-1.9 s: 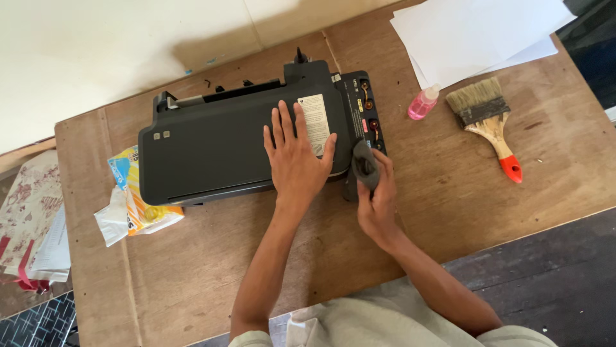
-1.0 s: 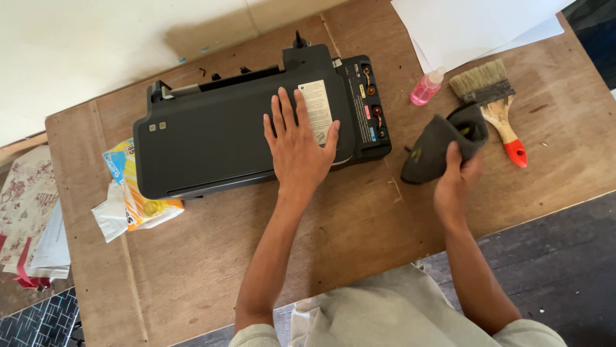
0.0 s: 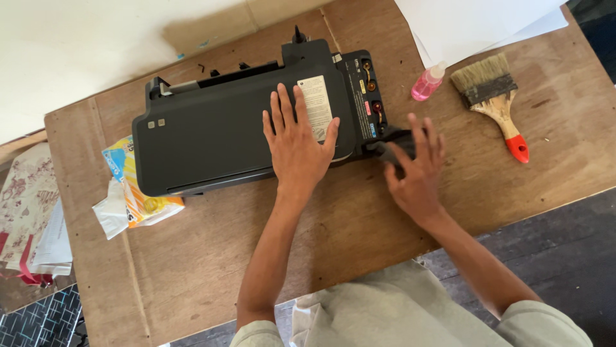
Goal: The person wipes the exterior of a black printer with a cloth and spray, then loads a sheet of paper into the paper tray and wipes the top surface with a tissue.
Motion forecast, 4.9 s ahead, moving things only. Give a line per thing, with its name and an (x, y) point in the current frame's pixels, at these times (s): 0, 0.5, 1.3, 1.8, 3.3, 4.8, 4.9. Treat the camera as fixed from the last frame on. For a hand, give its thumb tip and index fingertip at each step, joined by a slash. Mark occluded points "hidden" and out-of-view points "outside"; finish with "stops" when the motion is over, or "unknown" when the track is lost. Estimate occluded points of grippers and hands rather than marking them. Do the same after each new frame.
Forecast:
dark gray and yellow cloth: (397, 147) (397, 148) (389, 152) (375, 102) (354, 125) (367, 91) (365, 86)
left hand: (334, 121)/(294, 89) (334, 121)/(293, 90) (334, 121)/(293, 89) (333, 121)/(291, 88) (337, 122)/(294, 89) (268, 149)/(241, 137) (268, 148)/(243, 137)
right hand: (390, 165)/(390, 146) (390, 162)/(388, 146) (385, 168)/(382, 152) (388, 88)/(395, 75) (355, 129)/(361, 105) (381, 71)/(364, 68) (380, 66)/(364, 65)

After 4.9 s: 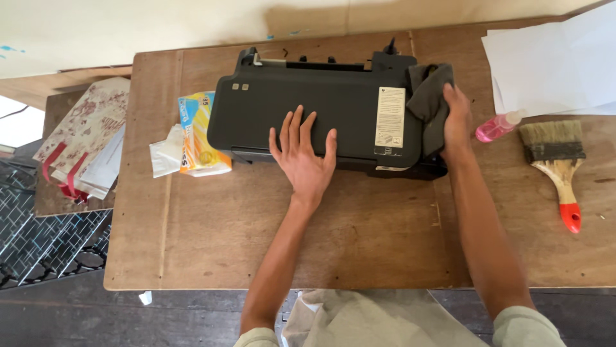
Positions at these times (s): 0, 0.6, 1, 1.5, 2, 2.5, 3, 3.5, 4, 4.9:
dark gray and yellow cloth: (429, 103) (427, 84) (431, 96) (471, 96) (422, 170) (455, 109) (452, 118) (459, 106) (441, 88) (439, 89)
left hand: (331, 130)/(312, 115) (331, 132)/(314, 116) (322, 125)/(312, 103) (367, 129)/(358, 101) (380, 131)/(369, 102) (385, 128)/(372, 99) (388, 132)/(373, 99) stops
right hand: (450, 88)/(433, 84) (446, 68)/(430, 66) (456, 84)/(442, 77) (474, 97)/(480, 91) (404, 194)/(405, 179) (451, 114)/(447, 115) (450, 129)/(442, 124) (458, 114)/(453, 107) (444, 83)/(442, 100) (438, 80)/(442, 96)

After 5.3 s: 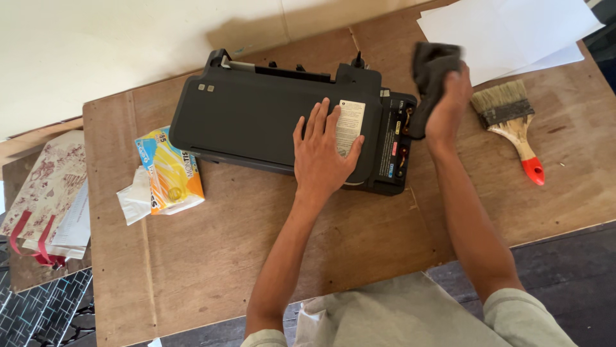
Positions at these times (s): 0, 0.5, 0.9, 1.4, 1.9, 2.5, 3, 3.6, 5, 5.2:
dark gray and yellow cloth: (431, 79) (393, 142) (392, 158) (381, 199) (389, 109) (388, 134) (379, 197) (387, 145) (397, 161) (386, 178)
left hand: (358, 139)/(336, 109) (358, 138)/(335, 109) (357, 137)/(335, 108) (355, 137)/(334, 107) (357, 136)/(335, 106) (357, 136)/(334, 107) (356, 137)/(334, 108) (357, 137)/(335, 109) (389, 195)/(395, 163) (381, 217)/(387, 184)
right hand: (451, 73)/(447, 63) (389, 135)/(394, 123) (390, 141)/(393, 131) (378, 179)/(383, 170) (384, 87)/(391, 83) (388, 108)/(395, 107) (380, 168)/(385, 163) (386, 122)/(392, 119) (410, 106)/(405, 87) (423, 105)/(407, 88)

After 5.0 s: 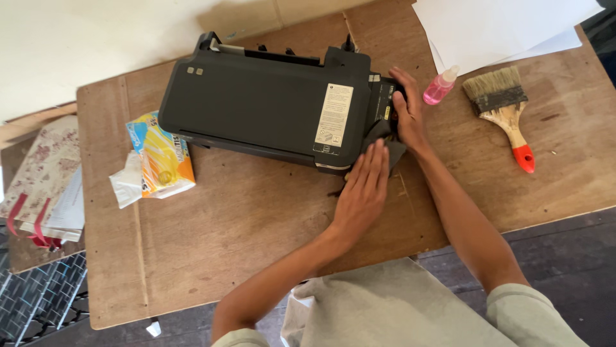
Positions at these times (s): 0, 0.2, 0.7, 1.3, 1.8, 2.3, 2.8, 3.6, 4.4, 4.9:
dark gray and yellow cloth: (381, 147) (370, 164) (365, 175) (354, 181) (379, 160) (390, 117) (401, 86) (393, 125) (370, 177) (383, 170)
left hand: (372, 180)/(378, 148) (365, 203)/(371, 170) (352, 207)/(377, 186) (340, 207)/(361, 195) (391, 189)/(381, 151) (394, 138)/(384, 105) (412, 105)/(388, 69) (394, 146)/(384, 113) (365, 197)/(382, 185) (382, 191)/(405, 183)
right hand: (397, 91)/(393, 71) (410, 90)/(395, 72) (414, 87)/(394, 71) (403, 90)/(391, 76) (419, 89)/(392, 77) (446, 91)/(396, 76) (451, 89)/(406, 71) (453, 89)/(400, 74) (449, 93)/(403, 74) (447, 92)/(408, 69)

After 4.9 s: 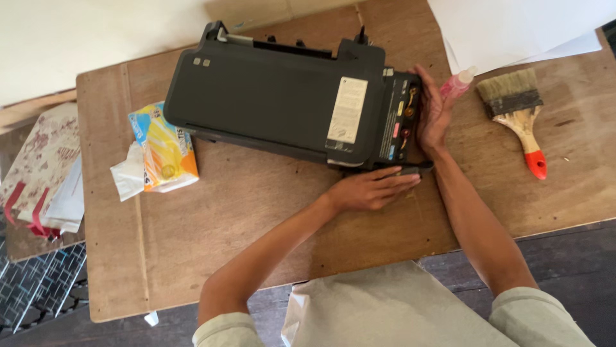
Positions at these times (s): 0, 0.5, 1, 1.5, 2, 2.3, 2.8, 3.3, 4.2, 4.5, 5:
black printer: (291, 96) (291, 96) (291, 96) (278, 94) (285, 93) (298, 83) (327, 80) (343, 83) stops
dark gray and yellow cloth: (390, 171) (413, 144) (150, 103) (166, 91) (168, 96) (184, 103) (231, 132) (236, 151) (223, 146) (217, 163) (217, 163)
small pink spray bottle: (456, 85) (456, 85) (456, 85) (456, 85) (456, 85) (456, 85) (456, 85) (456, 85) (452, 84) (403, 101) (272, 181)
left hand: (388, 192)/(412, 184) (402, 171)/(419, 158) (147, 105)/(122, 89) (157, 84)/(172, 82) (180, 104)/(178, 84) (201, 111)/(195, 95) (253, 135)/(221, 126) (227, 154)/(218, 151) (228, 146)/(196, 130) (257, 157)/(227, 134) (304, 179)/(277, 144)
right hand: (458, 94)/(419, 69) (465, 92)/(420, 71) (393, 117)/(406, 81) (347, 109)/(383, 77) (367, 90)/(389, 66) (396, 57)/(403, 40) (437, 9)/(422, 7) (455, 23)/(460, 10) (456, 87)/(472, 65) (414, 102)/(434, 75) (296, 164)/(295, 119)

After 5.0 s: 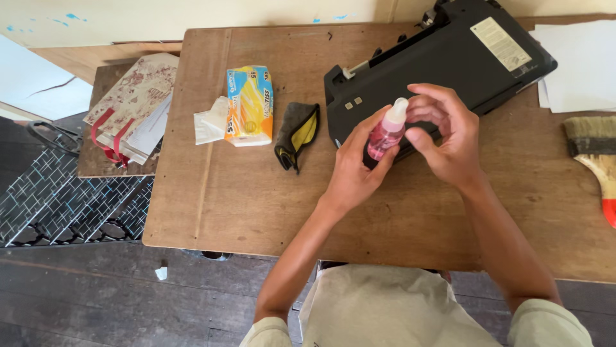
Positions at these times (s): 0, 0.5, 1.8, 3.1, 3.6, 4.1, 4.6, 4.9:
dark gray and yellow cloth: (296, 132) (296, 132) (296, 132) (296, 132) (300, 111) (289, 114) (375, 89) (399, 84)
small pink spray bottle: (386, 132) (333, 129) (311, 141) (296, 57) stops
left hand: (396, 148)/(386, 107) (345, 135)/(340, 120) (319, 141)/(309, 118) (307, 63)/(288, 47) (307, 130)/(290, 108) (276, 120)/(285, 109) (375, 105)/(371, 92) (388, 85)/(391, 84)
right hand: (402, 128)/(413, 86) (398, 85)/(389, 75) (400, 81)/(389, 78) (389, 78)/(383, 72) (390, 83)/(384, 74) (392, 85)/(384, 78) (389, 117)/(392, 80) (405, 96)/(413, 68)

